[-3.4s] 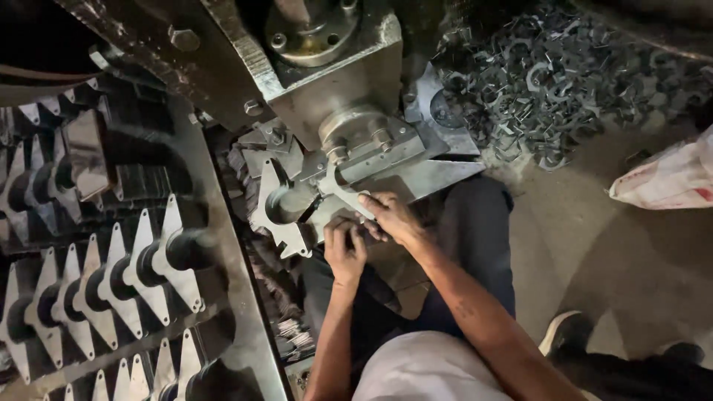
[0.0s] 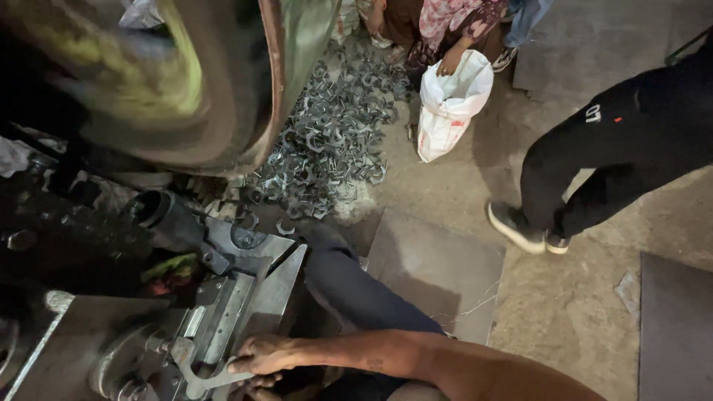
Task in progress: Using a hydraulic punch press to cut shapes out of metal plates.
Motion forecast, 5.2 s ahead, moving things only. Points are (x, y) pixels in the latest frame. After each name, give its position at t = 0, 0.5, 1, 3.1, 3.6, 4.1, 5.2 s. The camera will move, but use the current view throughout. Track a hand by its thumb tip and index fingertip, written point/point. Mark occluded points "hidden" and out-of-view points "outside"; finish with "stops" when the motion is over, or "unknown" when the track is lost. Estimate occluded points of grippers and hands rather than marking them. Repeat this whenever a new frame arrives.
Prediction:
flat Y-shaped metal plate: (198, 379) (192, 383) (195, 391) (195, 377) (193, 378) (197, 383) (215, 377)
right hand: (230, 370)/(245, 383) (224, 374)/(237, 387) (224, 385)/(240, 397) (228, 369)/(247, 379) (230, 366)/(241, 377) (231, 371)/(244, 380) (246, 367)/(261, 379)

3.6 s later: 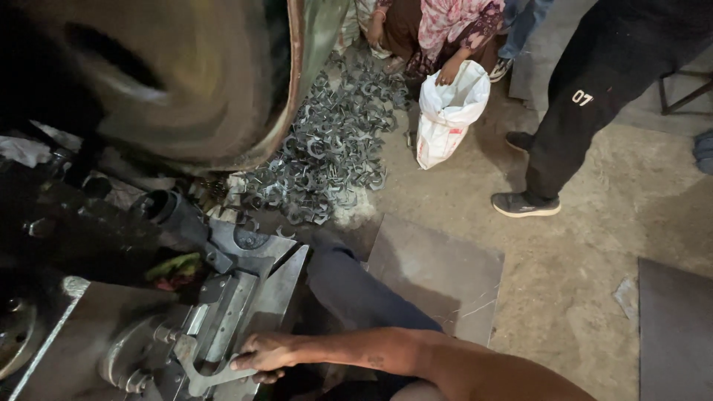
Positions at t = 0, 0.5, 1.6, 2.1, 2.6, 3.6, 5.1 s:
flat Y-shaped metal plate: (200, 378) (205, 383) (221, 377) (218, 374) (223, 362) (253, 373) (250, 335)
right hand: (236, 366)/(246, 377) (237, 371)/(250, 379) (251, 366)/(265, 378) (250, 365)/(268, 374) (255, 352)/(264, 361) (278, 336)/(261, 344) (249, 343)/(224, 328)

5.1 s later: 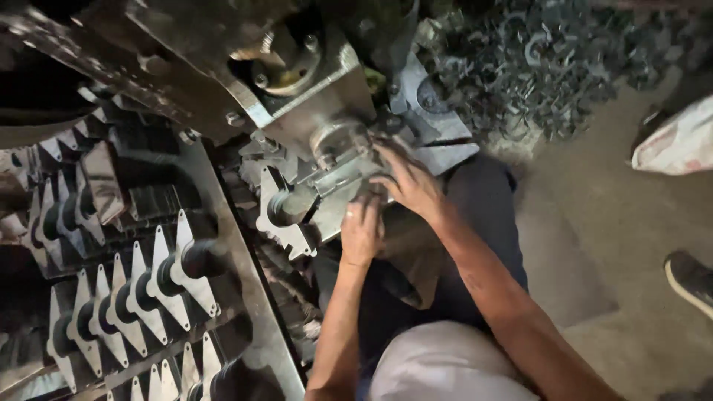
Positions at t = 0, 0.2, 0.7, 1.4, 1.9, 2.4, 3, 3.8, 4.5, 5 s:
flat Y-shaped metal plate: (374, 169) (378, 157) (346, 161) (346, 161) (357, 165) hidden hidden hidden hidden hidden
flat Y-shaped metal plate: (271, 218) (271, 218) (271, 218) (271, 218) (272, 221) (263, 217) (325, 191) (335, 180) (378, 162) (385, 152)
left hand: (374, 208)/(372, 195) (377, 182)/(378, 156) (347, 190)/(326, 179) (338, 195)/(329, 194) (301, 215)/(288, 208) (288, 213)/(282, 216) (330, 199)/(339, 208) (346, 196)/(331, 177) (368, 203)/(364, 188) (370, 203)/(369, 199)
right hand: (378, 174)/(373, 146) (393, 167)/(393, 150) (380, 173)/(377, 160) (384, 165)/(378, 153) (377, 165)/(382, 153) (444, 121)/(438, 142) (357, 189)/(358, 200) (387, 157)/(369, 180) (372, 191)/(367, 191) (378, 193)/(371, 189)

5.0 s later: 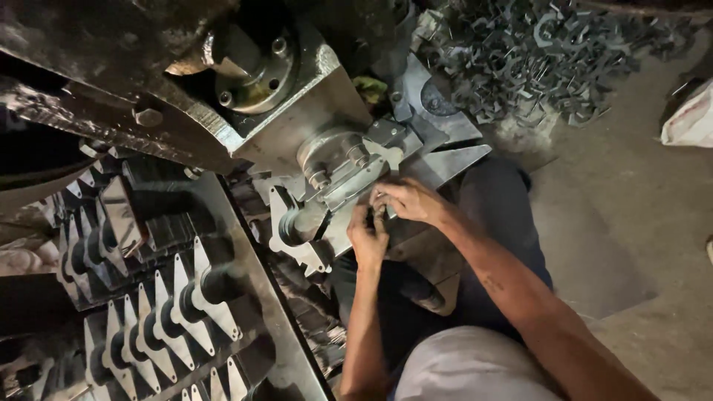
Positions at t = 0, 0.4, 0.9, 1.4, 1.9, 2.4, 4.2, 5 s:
flat Y-shaped metal plate: (387, 159) (373, 175) (357, 160) (346, 167) (344, 171) (343, 179) hidden hidden
flat Y-shaped metal plate: (282, 238) (282, 238) (282, 238) (282, 238) (282, 238) (278, 221) hidden (346, 161)
left hand: (376, 209)/(374, 206) (383, 214)/(376, 206) (363, 183)/(350, 175) (344, 198)/(337, 197) (345, 195)/(337, 194) (274, 234)/(260, 231) (344, 190)/(334, 178) (334, 206)/(332, 202)
right hand: (382, 200)/(375, 197) (373, 189)/(371, 149) (387, 174)/(387, 157) (387, 168)/(376, 155) (386, 164)/(378, 154) (378, 167)/(380, 153) unknown

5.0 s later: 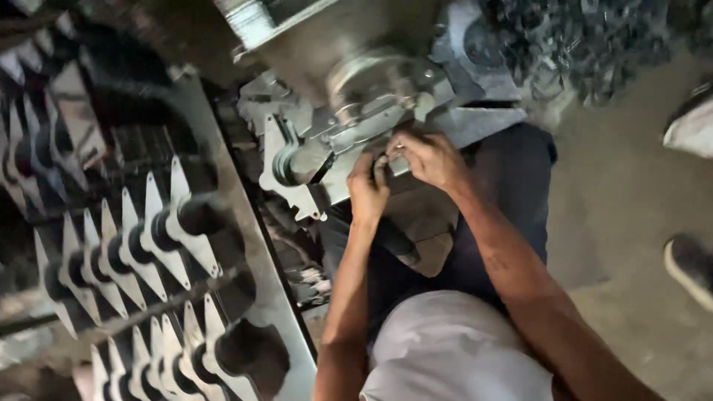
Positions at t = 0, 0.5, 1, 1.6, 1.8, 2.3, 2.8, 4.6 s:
flat Y-shaped metal plate: (414, 111) (435, 103) (426, 111) (393, 117) (394, 119) (380, 126) (372, 140) hidden
flat Y-shaped metal plate: (274, 178) (274, 178) (274, 178) (274, 178) (274, 178) (274, 178) (274, 178) (288, 144)
left hand: (380, 160)/(379, 154) (395, 157)/(393, 162) (412, 138)/(416, 111) (369, 154)/(362, 153) (371, 153)/(362, 153) (370, 154)/(361, 156) (351, 164)/(332, 155) (283, 159)/(272, 160)
right hand: (406, 146)/(393, 143) (415, 149)/(403, 139) (427, 137)/(437, 116) (431, 133)/(427, 118) (431, 128)/(428, 116) (428, 129)/(428, 112) (419, 132)/(420, 118) (435, 109)/(429, 109)

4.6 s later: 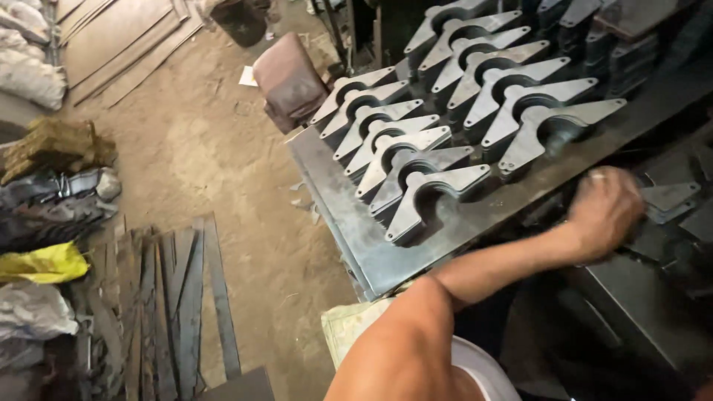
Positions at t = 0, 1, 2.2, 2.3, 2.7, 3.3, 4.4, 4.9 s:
flat Y-shaped metal plate: (652, 200) outside outside outside outside outside outside outside
left hand: (622, 196)/(612, 182) (690, 283)/(665, 287) (675, 294)/(678, 295) (662, 308)/(666, 309) (663, 320)/(663, 319) outside (679, 291)/(684, 282) (638, 262)/(656, 243)
right hand: (709, 349)/(699, 336) (700, 322)/(664, 320) outside/(712, 353) (685, 334)/(676, 326) (695, 345)/(705, 329) outside outside outside

